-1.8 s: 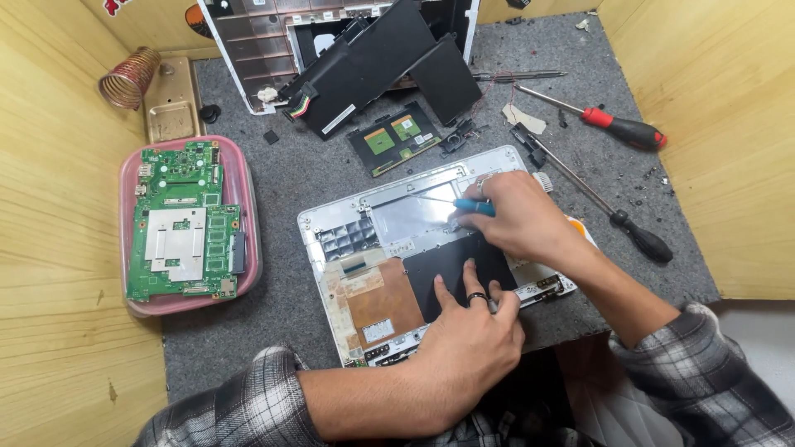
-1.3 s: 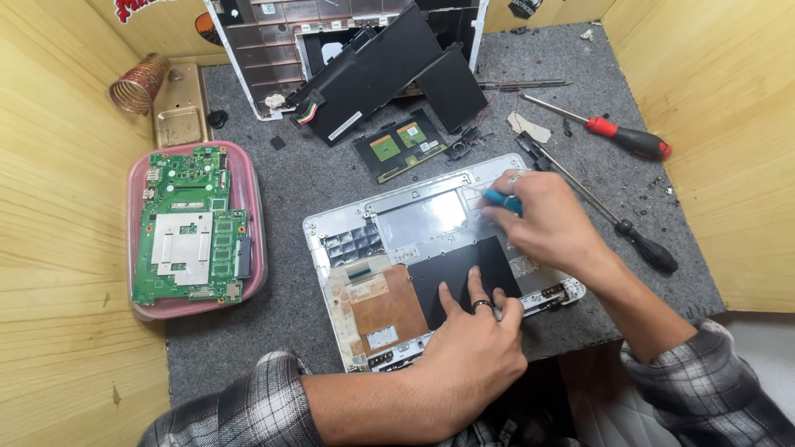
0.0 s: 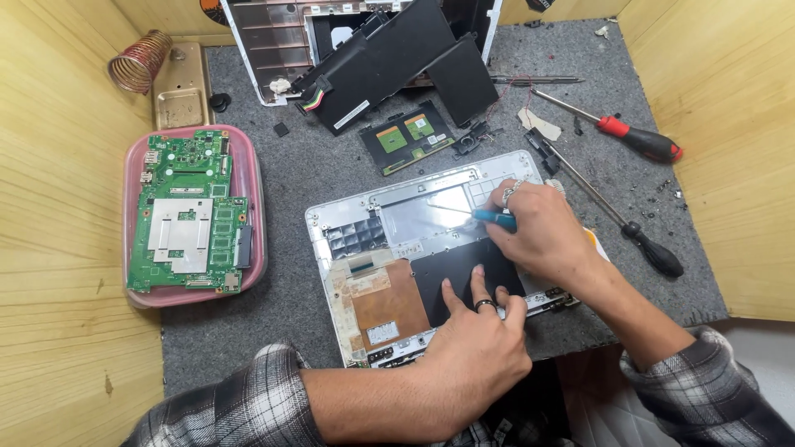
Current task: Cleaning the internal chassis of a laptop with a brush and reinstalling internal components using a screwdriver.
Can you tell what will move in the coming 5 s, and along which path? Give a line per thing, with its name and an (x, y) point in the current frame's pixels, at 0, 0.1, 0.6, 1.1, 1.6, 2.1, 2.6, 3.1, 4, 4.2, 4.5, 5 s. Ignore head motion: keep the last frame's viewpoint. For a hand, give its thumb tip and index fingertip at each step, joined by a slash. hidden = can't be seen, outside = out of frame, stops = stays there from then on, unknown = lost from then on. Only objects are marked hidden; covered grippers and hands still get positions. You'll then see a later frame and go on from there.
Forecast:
small blue-handled screwdriver: (478, 215) (487, 210) (500, 205) (613, 148) (645, 141) (640, 163) (574, 210) (544, 209) (545, 202) (540, 200) (536, 201) (533, 202)
small crumpled scrap of silver tape: (476, 222) (484, 220) (496, 219) (583, 160) (612, 166) (618, 154) stops
left hand: (503, 345)/(507, 317) (502, 346)/(505, 316) (497, 346)/(503, 318) (502, 347)/(503, 316) (501, 345)/(506, 316) (497, 343)/(506, 316) (504, 338)/(511, 310) (495, 319)/(494, 300) (493, 319)/(494, 303) (495, 323)/(495, 308) stops
right hand: (489, 220)/(490, 220) (498, 218)/(501, 211) (509, 215)/(510, 208) (590, 161)/(587, 156) (623, 162)/(634, 155) (612, 176)/(618, 180) (580, 221)/(560, 192) (542, 210)/(536, 203) (540, 206)/(535, 200) (536, 206)/(534, 200) (531, 206)/(529, 200) (526, 205)/(524, 200)

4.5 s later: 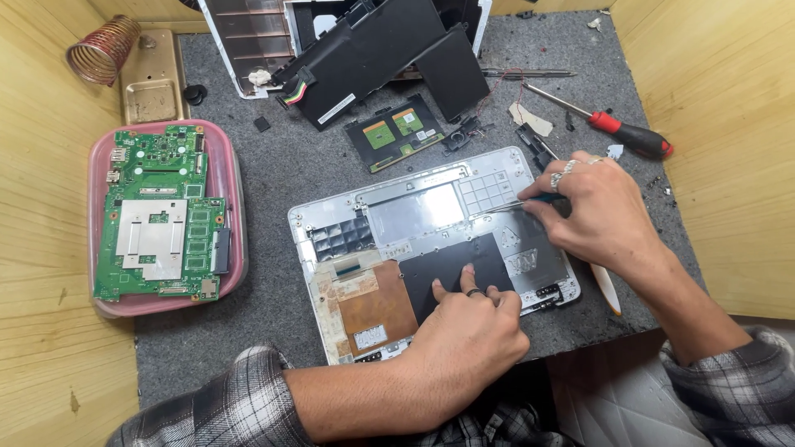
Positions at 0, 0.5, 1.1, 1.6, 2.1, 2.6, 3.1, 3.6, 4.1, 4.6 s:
left hand: (488, 327)/(491, 311) (490, 327)/(492, 313) (485, 327)/(490, 316) (481, 327)/(487, 316) (484, 325)/(487, 314) (481, 322)/(482, 313) (486, 324)/(486, 313) (479, 322)/(485, 309) (484, 321)/(485, 301) (492, 314)/(485, 296)
right hand: (526, 205)/(524, 199) (521, 204)/(519, 199) (514, 209)/(515, 204) (515, 209)/(516, 205) (520, 207)/(520, 201) (533, 204)/(528, 193) (533, 202)/(537, 194) (534, 202)/(536, 196) (525, 205)/(527, 198) (540, 203)/(541, 196)

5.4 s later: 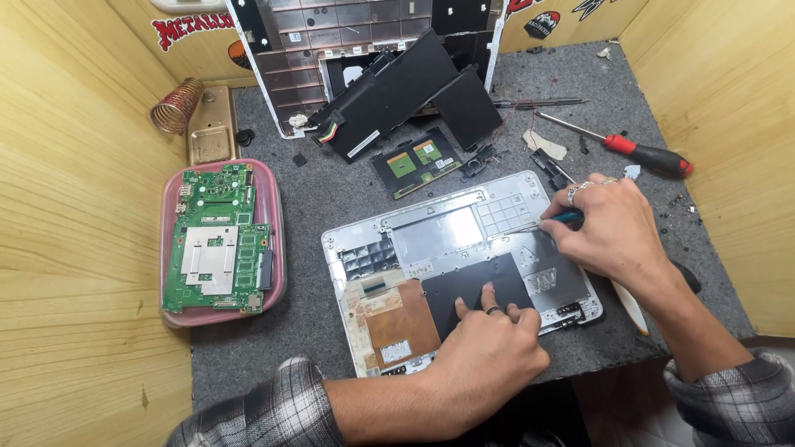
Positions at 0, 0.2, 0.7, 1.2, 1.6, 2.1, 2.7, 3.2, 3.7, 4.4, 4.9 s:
small blue-handled screwdriver: (553, 220) (559, 216) (555, 219) (558, 219) (558, 218) (553, 215) (551, 219) (555, 218) (630, 212) (665, 369) (656, 361)
left hand: (503, 337)/(511, 320) (503, 343)/(515, 332) (502, 339)/(509, 330) (498, 339)/(508, 329) (497, 338)/(509, 329) (497, 335)/(507, 325) (495, 336)/(507, 329) (495, 338)/(504, 328) (491, 336)/(505, 328) (493, 331)/(503, 321) (483, 329)/(500, 318)
right hand: (545, 225)/(548, 220) (556, 219)/(555, 222) (544, 222)/(545, 219) (552, 223)/(556, 225) (549, 223)/(553, 224) (544, 220)/(547, 218) (543, 221)/(547, 225) (544, 224)/(549, 223) (613, 208)/(605, 205) (655, 371)/(660, 362) (660, 348)/(642, 366)

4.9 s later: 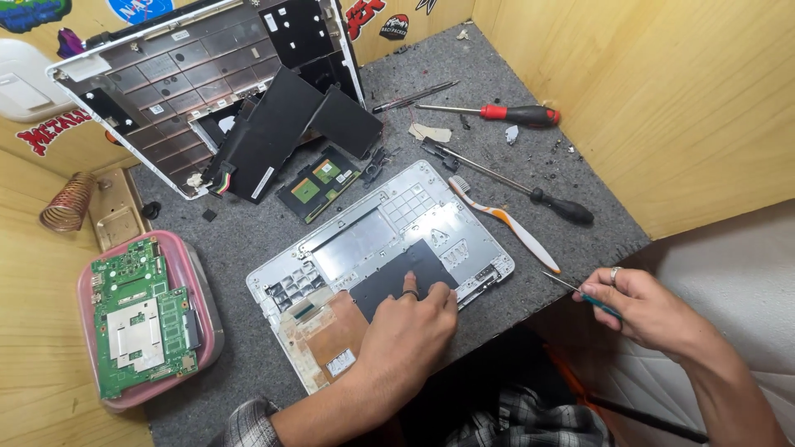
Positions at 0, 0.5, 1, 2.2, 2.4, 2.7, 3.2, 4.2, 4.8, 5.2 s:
small blue-handled screwdriver: (586, 297) (571, 263) (453, 208) (451, 199) (457, 193) (449, 202) (462, 194) (455, 194) stops
left hand: (422, 319)/(435, 304) (430, 315)/(439, 299) (428, 324)/(444, 298) (434, 315)/(438, 299) (432, 321)/(440, 311) (432, 317)/(440, 311) (436, 319)/(441, 322) (434, 318)/(441, 303) (433, 315)/(440, 301) (432, 314)/(440, 296)
right hand: (586, 284)/(578, 305) (563, 275)/(558, 267) (456, 213)/(443, 208) (447, 205)/(446, 205) (452, 198)/(452, 197) (444, 207)/(442, 205) (454, 199)/(455, 196) (449, 195)/(453, 196) stops

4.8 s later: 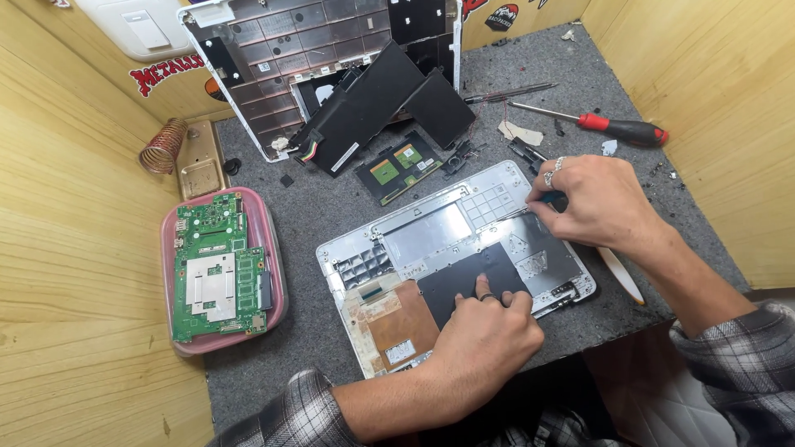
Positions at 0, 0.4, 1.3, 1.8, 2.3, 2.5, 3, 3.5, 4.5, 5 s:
small blue-handled screwdriver: (539, 201) (539, 201) (530, 199) (522, 209) (531, 208) (530, 207) (534, 204) (527, 206) (519, 239) (516, 229)
right hand: (532, 202)/(534, 201) (532, 203)/(534, 203) (524, 200)/(528, 200) (511, 210)/(516, 211) (523, 212)/(526, 210) (521, 211)/(524, 207) (525, 190)/(548, 205) (520, 205)/(522, 210) (514, 237)/(527, 239) (510, 229)/(518, 222)

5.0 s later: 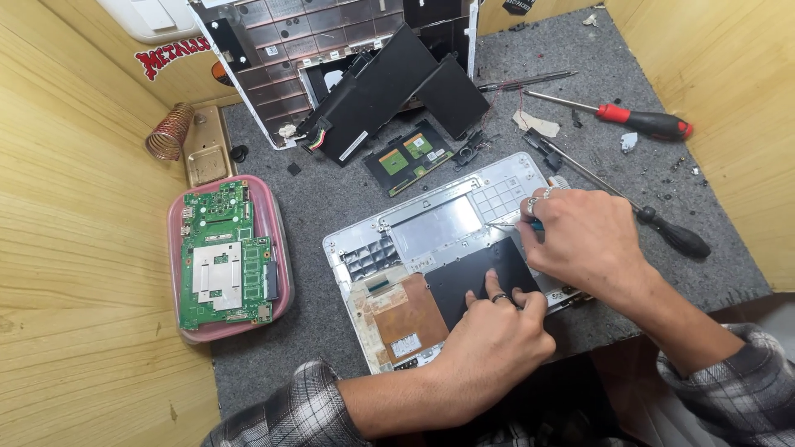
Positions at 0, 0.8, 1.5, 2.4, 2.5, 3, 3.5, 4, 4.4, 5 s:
small blue-handled screwdriver: (528, 225) (524, 234) (627, 244) (647, 385) (661, 386) (688, 388) (551, 225) (513, 244) (508, 244) (501, 243)
left hand: (502, 324)/(518, 316) (508, 320)/(518, 315) (506, 321)/(518, 311) (502, 324)/(505, 314) (501, 327)/(508, 316) (503, 325)/(519, 304) (505, 318)/(523, 302) (512, 308)/(516, 280) (509, 310)/(517, 269) (511, 315)/(516, 277)
right hand: (522, 225)/(531, 218) (518, 229)/(533, 234) (605, 234)/(603, 236) (642, 367)/(637, 398) (658, 381)/(648, 402) (681, 389)/(680, 388) (561, 229)/(545, 227) (539, 267)/(516, 240) (536, 274)/(513, 243) (525, 280)/(511, 244)

